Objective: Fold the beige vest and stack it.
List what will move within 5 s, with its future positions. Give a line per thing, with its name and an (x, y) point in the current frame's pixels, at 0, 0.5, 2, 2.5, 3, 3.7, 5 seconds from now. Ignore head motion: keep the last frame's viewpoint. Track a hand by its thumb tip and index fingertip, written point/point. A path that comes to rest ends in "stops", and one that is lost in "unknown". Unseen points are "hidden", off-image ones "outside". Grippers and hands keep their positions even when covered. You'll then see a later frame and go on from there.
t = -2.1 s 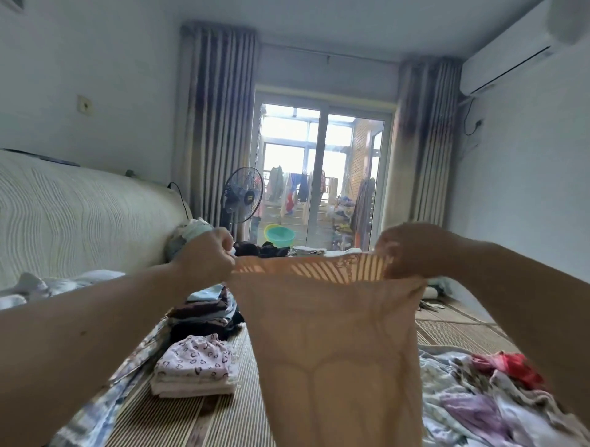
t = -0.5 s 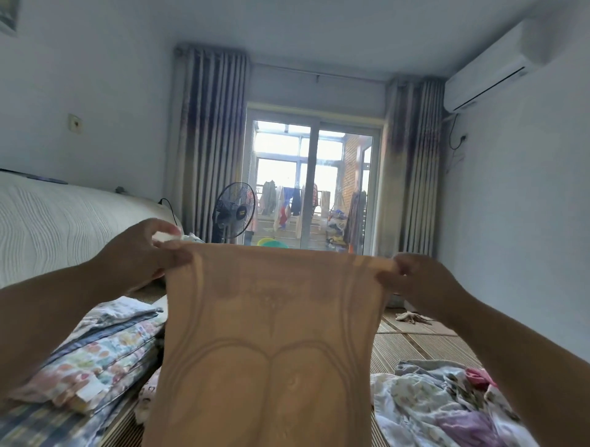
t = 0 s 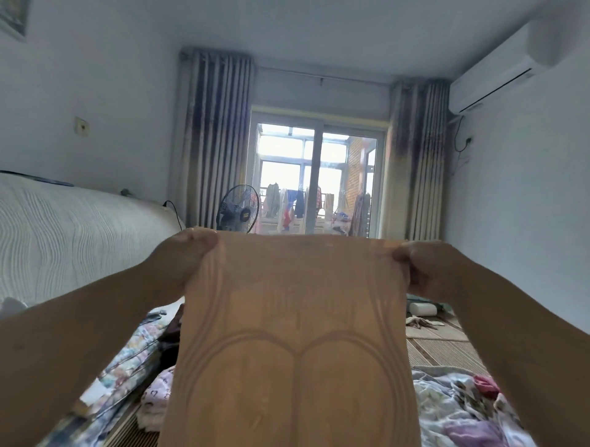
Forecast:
beige vest: (297, 341) (310, 362) (317, 338) (319, 348) (317, 283) outside outside
left hand: (217, 237)/(222, 248) (328, 245)/(317, 261) (300, 206)/(289, 208) (295, 243)/(286, 253) (292, 250)/(294, 251) outside outside
right hand: (393, 263)/(386, 258) (328, 266)/(313, 256) (372, 207)/(373, 205) (350, 255)/(347, 245) (344, 245)/(344, 245) outside outside

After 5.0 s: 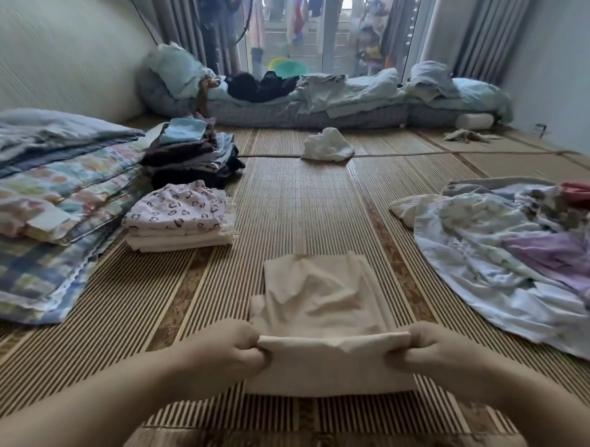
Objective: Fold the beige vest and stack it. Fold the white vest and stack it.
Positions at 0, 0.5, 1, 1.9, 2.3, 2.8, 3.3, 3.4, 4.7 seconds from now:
beige vest: (324, 327) (323, 316) (318, 318) (326, 319) (273, 250) (186, 207) (166, 198) (173, 206) (173, 206)
left hand: (270, 356)/(257, 376) (280, 273)/(270, 263) (283, 307)/(279, 295) (305, 326)/(300, 288) (230, 259)/(238, 219) (139, 212)/(158, 188) (205, 219)/(194, 184) (234, 233)/(222, 189) (493, 279)/(479, 288)
right hand: (386, 364)/(369, 365) (364, 271)/(376, 258) (356, 305)/(365, 300) (367, 327)/(347, 304) (313, 251)/(298, 217) (232, 163)/(246, 151) (194, 217)/(209, 172) (218, 230)/(224, 174) (508, 300)/(516, 283)

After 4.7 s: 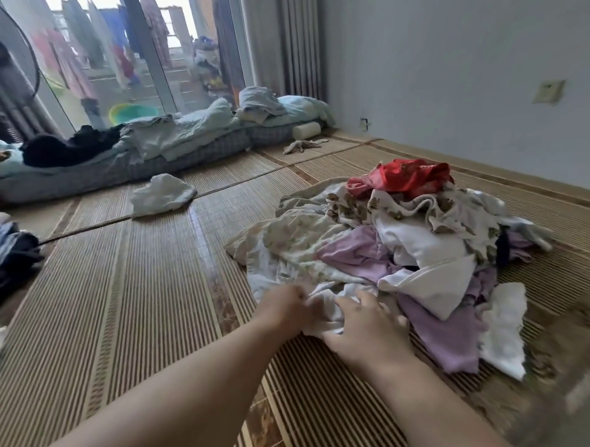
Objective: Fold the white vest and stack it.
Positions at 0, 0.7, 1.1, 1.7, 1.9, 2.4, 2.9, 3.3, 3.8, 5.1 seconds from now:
white vest with black lettering: (430, 265) (428, 252) (426, 255) (203, 376) outside outside outside outside outside outside
left hand: (316, 299)/(304, 316) (352, 290)/(353, 281) (384, 260)/(384, 273) outside outside outside outside/(87, 446) outside outside outside
right hand: (319, 325)/(329, 298) (427, 292)/(415, 256) (345, 290)/(337, 291) (296, 310)/(283, 278) (216, 356)/(227, 367) outside/(90, 403) outside (74, 378)/(72, 367) outside outside/(13, 388)

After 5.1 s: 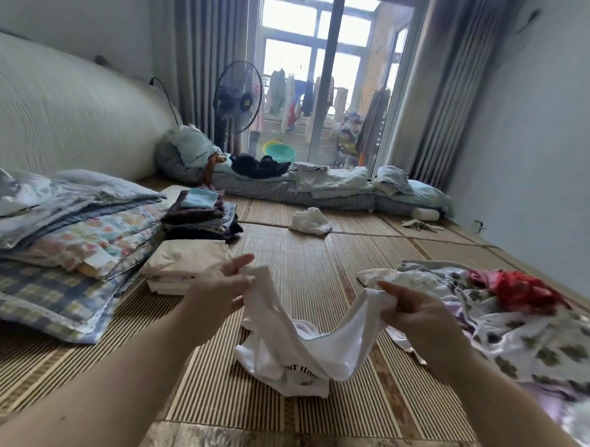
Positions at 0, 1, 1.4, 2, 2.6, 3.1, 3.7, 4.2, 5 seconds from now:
white vest with black lettering: (300, 355) hidden hidden hidden (292, 340) (291, 348) (287, 358) (287, 370) (280, 364)

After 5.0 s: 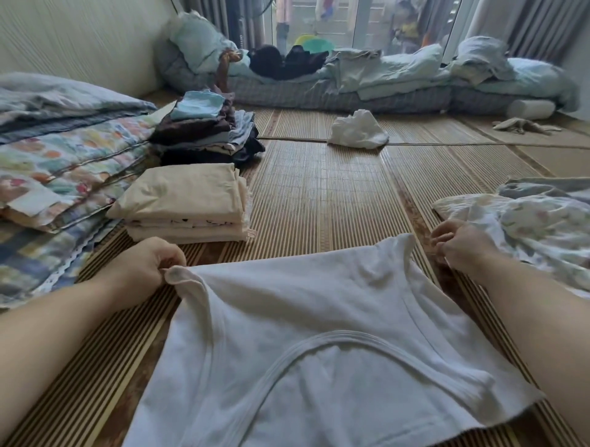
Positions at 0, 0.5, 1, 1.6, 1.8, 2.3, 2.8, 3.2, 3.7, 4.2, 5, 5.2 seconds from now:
white vest with black lettering: (318, 346) (320, 340) (303, 328) (301, 326) (311, 323) (338, 388) (336, 387) (342, 389) (356, 365) (352, 362) (351, 328) (351, 332)
left hand: (173, 273)/(180, 276) (198, 291)/(191, 274) (196, 258)/(193, 237) (169, 293)/(181, 270) (164, 294)/(173, 272) outside outside outside (257, 312)/(269, 320) (226, 434)/(282, 403) (274, 278)/(265, 272) (277, 321)/(256, 277)
right hand: (435, 246)/(428, 240) (384, 236)/(391, 244) (315, 267)/(333, 235) (275, 386)/(283, 319) outside/(210, 392) outside outside outside (528, 418)/(493, 409) outside (446, 310)/(456, 301) (417, 350)/(436, 352)

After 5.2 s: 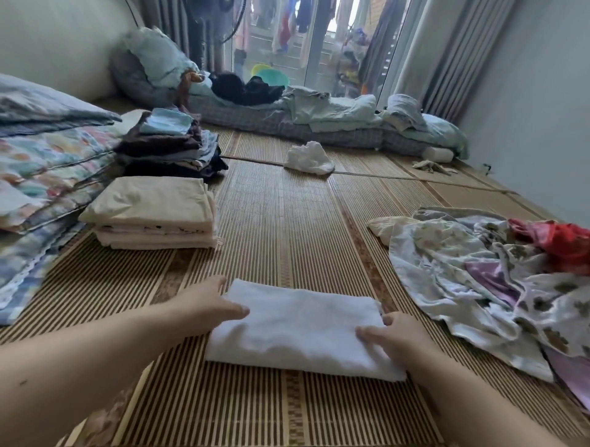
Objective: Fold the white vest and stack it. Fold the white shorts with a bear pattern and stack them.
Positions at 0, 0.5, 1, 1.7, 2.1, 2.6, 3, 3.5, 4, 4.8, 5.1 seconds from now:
white vest with black lettering: (302, 330) (310, 332) (204, 208) (184, 206) (163, 198) stops
white bear-pattern shorts: (553, 300) (553, 300) (553, 300) (553, 300) (553, 300) (553, 300) (553, 300) outside outside (401, 218) (395, 210)
left hand: (248, 310)/(227, 277) (240, 333)/(260, 298) (110, 193)/(130, 156) (141, 191)/(124, 170) (282, 251)/(273, 196) (528, 366)/(529, 298) (497, 343)/(501, 301) (557, 310)/(547, 296) (563, 289)/outside (459, 100)/(428, 98) unknown
right hand: (354, 328)/(367, 329) (364, 340)/(360, 299) (250, 198)/(243, 165) (188, 201)/(217, 178) (276, 253)/(296, 192) (503, 353)/(529, 299) (524, 348)/(534, 316) (575, 356)/(566, 322) (577, 281)/(568, 252) unknown

